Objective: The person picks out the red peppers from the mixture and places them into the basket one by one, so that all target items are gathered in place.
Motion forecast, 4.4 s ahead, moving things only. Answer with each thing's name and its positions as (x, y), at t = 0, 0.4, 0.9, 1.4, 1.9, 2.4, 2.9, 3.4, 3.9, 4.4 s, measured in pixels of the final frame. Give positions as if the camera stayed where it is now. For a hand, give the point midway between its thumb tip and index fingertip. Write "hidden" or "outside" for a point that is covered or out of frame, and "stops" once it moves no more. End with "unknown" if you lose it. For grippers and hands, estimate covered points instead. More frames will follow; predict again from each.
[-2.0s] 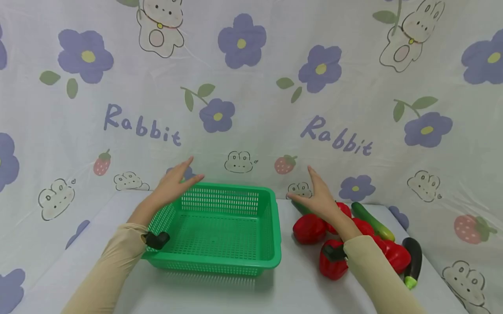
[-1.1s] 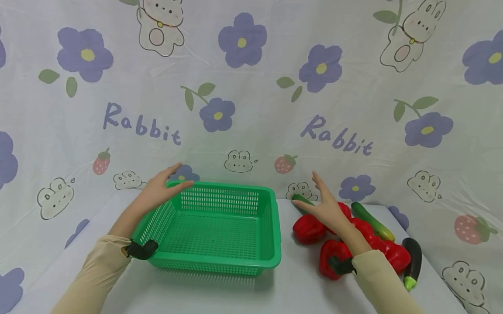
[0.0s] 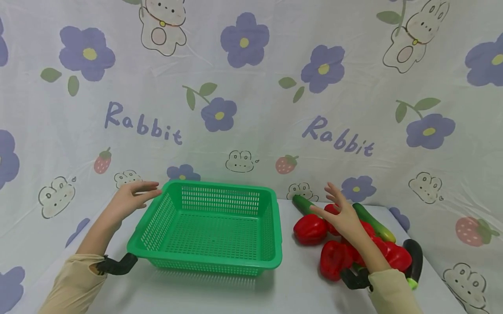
left hand: (172, 185) (167, 189) (162, 195) (160, 201) (160, 207) (159, 210) (159, 211) (156, 212) stops
right hand: (319, 191) (326, 193) (334, 193) (338, 193) (343, 191) (351, 193) (360, 200) (370, 208) (369, 222) (369, 230)

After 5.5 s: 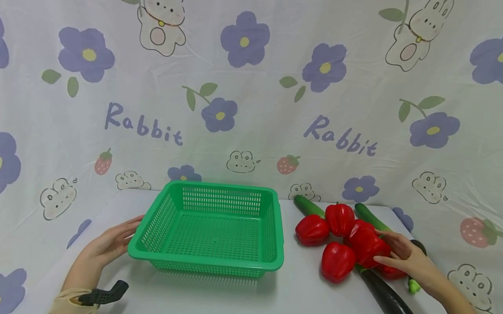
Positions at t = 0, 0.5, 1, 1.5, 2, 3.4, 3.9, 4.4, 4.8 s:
red bell pepper: (371, 249) (371, 249) (371, 249) (371, 248) (371, 249) (375, 238) (370, 234) (364, 233) (359, 233)
right hand: (370, 234) (367, 235) (368, 238) (368, 236) (368, 235) (372, 226) (369, 223) (362, 223) (358, 222)

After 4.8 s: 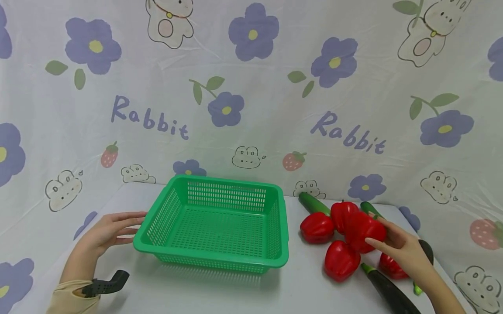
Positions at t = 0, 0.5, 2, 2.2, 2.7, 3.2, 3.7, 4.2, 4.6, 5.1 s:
red bell pepper: (365, 232) (361, 229) (326, 217) (323, 214) (314, 208) (302, 202) (291, 196) (280, 192) (275, 190) (266, 188)
right hand: (364, 221) (359, 217) (330, 205) (326, 204) (318, 198) (307, 193) (295, 187) (286, 184) (280, 182) (272, 180)

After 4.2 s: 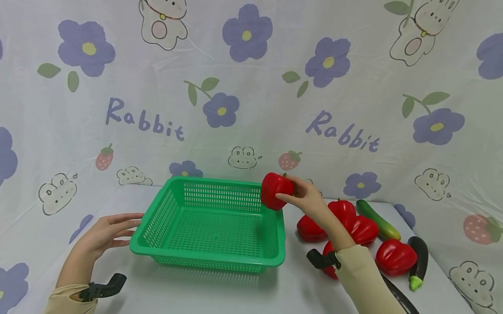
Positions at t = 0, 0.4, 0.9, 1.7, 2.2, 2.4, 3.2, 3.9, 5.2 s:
red bell pepper: (277, 191) (271, 190) (263, 188) (253, 195) (253, 201) (253, 203) (252, 208) (251, 211) (251, 216)
right hand: (282, 183) (277, 181) (268, 180) (258, 186) (258, 191) (257, 193) (256, 195) (255, 199) (253, 203)

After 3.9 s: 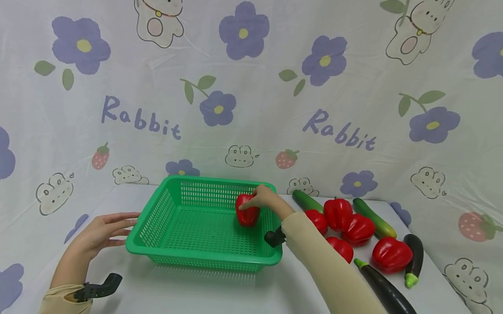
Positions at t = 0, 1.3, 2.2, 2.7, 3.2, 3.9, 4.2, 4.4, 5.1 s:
right hand: (252, 198) (250, 202) (251, 203) (251, 200) (250, 197) (253, 193) (257, 191) (262, 190) (277, 188)

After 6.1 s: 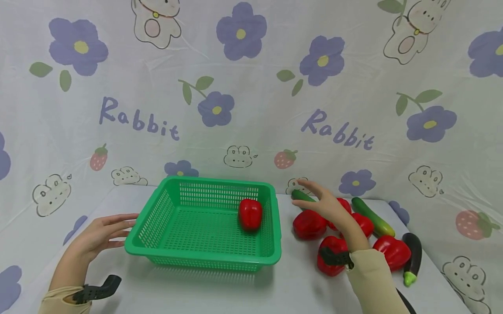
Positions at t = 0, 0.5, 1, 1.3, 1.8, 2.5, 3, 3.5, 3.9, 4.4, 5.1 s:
red bell pepper: (337, 213) (337, 213) (337, 213) (337, 213) (337, 213) (336, 212) (337, 209) (337, 206) (334, 201) (329, 196) (315, 189)
right hand: (296, 188) (310, 187) (323, 191) (326, 194) (331, 199) (333, 204) unknown

